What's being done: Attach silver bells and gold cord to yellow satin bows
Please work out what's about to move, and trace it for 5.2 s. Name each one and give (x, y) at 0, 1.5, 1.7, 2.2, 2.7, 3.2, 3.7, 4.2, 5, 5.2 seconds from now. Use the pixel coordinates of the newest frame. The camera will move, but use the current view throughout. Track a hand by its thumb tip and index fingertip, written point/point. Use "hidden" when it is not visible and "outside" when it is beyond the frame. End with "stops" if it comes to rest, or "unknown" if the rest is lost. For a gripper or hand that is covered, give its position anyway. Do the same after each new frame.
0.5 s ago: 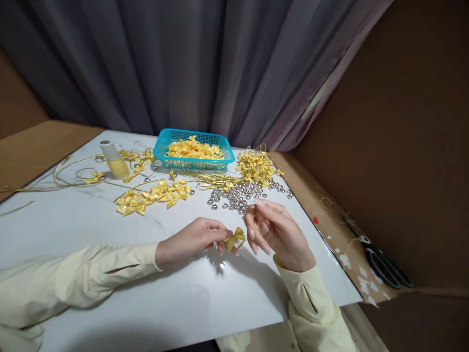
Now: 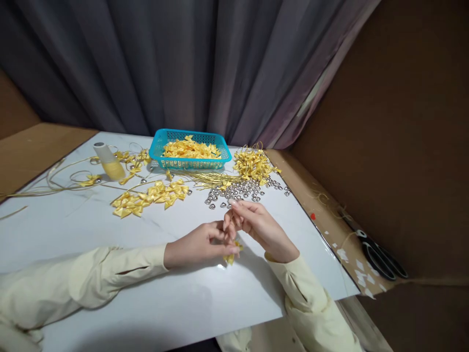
yellow satin bow with bell and cord: (232, 254) (222, 238) (220, 237) (221, 237) (224, 235) (227, 241) (235, 237) (228, 243) (235, 245) (235, 245)
black thread snips: hidden (238, 248) (238, 247) (236, 246) (260, 251) (270, 241) stops
left hand: (240, 251)/(236, 259) (232, 227)/(239, 227) (233, 227)/(240, 228) (232, 226)/(239, 227) (230, 220)/(235, 221) (232, 237)/(231, 221) (233, 243)/(236, 231) (231, 228)/(235, 228) (233, 247)/(233, 238) (232, 246)/(233, 237)
right hand: (232, 198)/(232, 223) (234, 247)/(229, 244) (233, 245)/(228, 241) (234, 243)/(227, 240) (252, 249)/(250, 249) (244, 242)/(243, 234) (244, 245)/(234, 236) (246, 251)/(233, 231) (245, 245)/(237, 228) (245, 244)/(237, 229)

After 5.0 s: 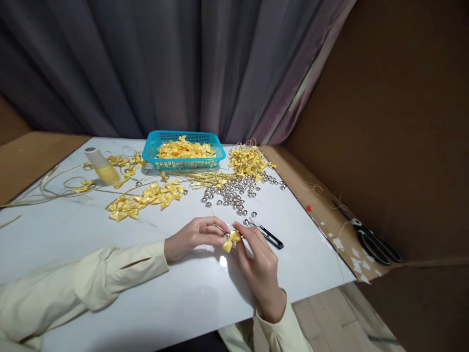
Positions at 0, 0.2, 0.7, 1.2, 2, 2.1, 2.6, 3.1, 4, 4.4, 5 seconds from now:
yellow satin bow with bell and cord: (231, 241) (231, 240) (228, 235) (227, 238) (227, 230) (227, 230) (248, 211) hidden hidden hidden hidden
left hand: (228, 242)/(229, 233) (227, 241)/(228, 233) (226, 235)/(224, 230) (225, 239)/(223, 232) (226, 232)/(222, 227) (227, 233)/(222, 227) (229, 227)/(226, 222) (223, 255)/(226, 253) (220, 278)/(226, 284) (214, 228)/(219, 218) (228, 242)/(235, 233)
right hand: (240, 239)/(231, 224) (240, 238)/(232, 225) (240, 236)/(233, 234) (234, 240)/(229, 237) (240, 244)/(240, 239) (243, 239)/(245, 229) (258, 211)/(252, 207) (235, 142)/(236, 143) (215, 221)/(207, 217) (213, 209)/(221, 212) (229, 222)/(233, 227)

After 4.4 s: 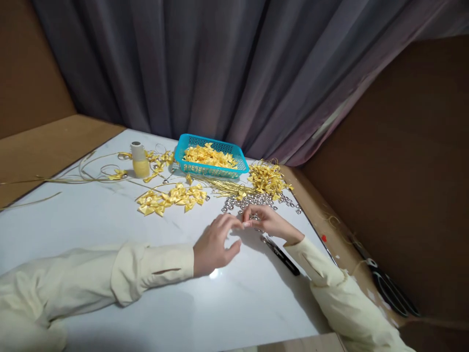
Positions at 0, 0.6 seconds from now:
left hand: (239, 241)/(244, 232) (258, 259)/(261, 250)
right hand: (241, 222)/(247, 226) (259, 239)/(262, 245)

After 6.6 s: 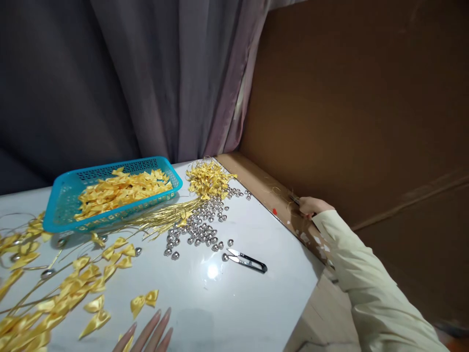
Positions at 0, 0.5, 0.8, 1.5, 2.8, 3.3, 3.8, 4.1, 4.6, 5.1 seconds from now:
yellow satin bow: (95, 315) (95, 315) (95, 315) (95, 315) (95, 315) (95, 315) (100, 291) (117, 317) (172, 269) (173, 267)
short piece of gold cord: hidden (303, 208) (266, 205) (197, 231) (183, 244) (184, 245) (183, 249) hidden hidden hidden

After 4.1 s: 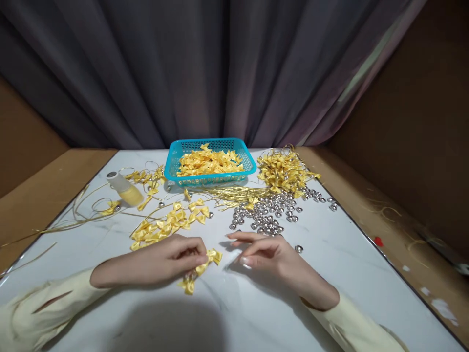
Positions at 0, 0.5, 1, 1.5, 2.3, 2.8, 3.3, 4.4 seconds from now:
yellow satin bow: (201, 260) (251, 247) (248, 245) (240, 241) (243, 244) stops
left hand: (209, 256)/(200, 270) (250, 246)/(244, 263) (243, 241)/(238, 258) (236, 239)/(239, 253) (238, 242)/(238, 256) (237, 243)/(231, 257) (237, 243)/(230, 258) (240, 244)/(235, 261)
right hand: (241, 259)/(240, 263) (257, 249)/(252, 256) (254, 244)/(250, 253) (252, 254)/(250, 272) (250, 253)/(252, 274) (250, 255)/(253, 278) (250, 255)/(254, 281) (247, 257)/(247, 276)

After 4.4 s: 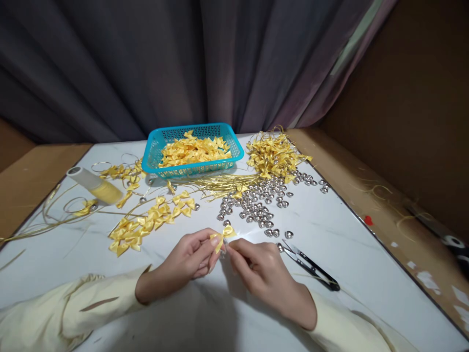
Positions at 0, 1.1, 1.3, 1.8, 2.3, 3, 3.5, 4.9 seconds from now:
yellow satin bow: (223, 237) (224, 234) (223, 234) (223, 237) (222, 234) (225, 235) (230, 232) (233, 263)
left hand: (223, 236)/(219, 254) (223, 237)/(220, 245) (222, 241)/(221, 249) (216, 250)/(223, 252) (213, 243)/(220, 241) (214, 242)/(222, 246) (223, 250)/(230, 236) (232, 261)/(232, 278)
right hand: (231, 248)/(231, 268) (235, 247)/(232, 264) (237, 251)/(232, 268) (237, 258)/(224, 265) (234, 245)/(234, 259) (231, 237)/(234, 242) (230, 248)/(230, 250) (228, 245)/(227, 226)

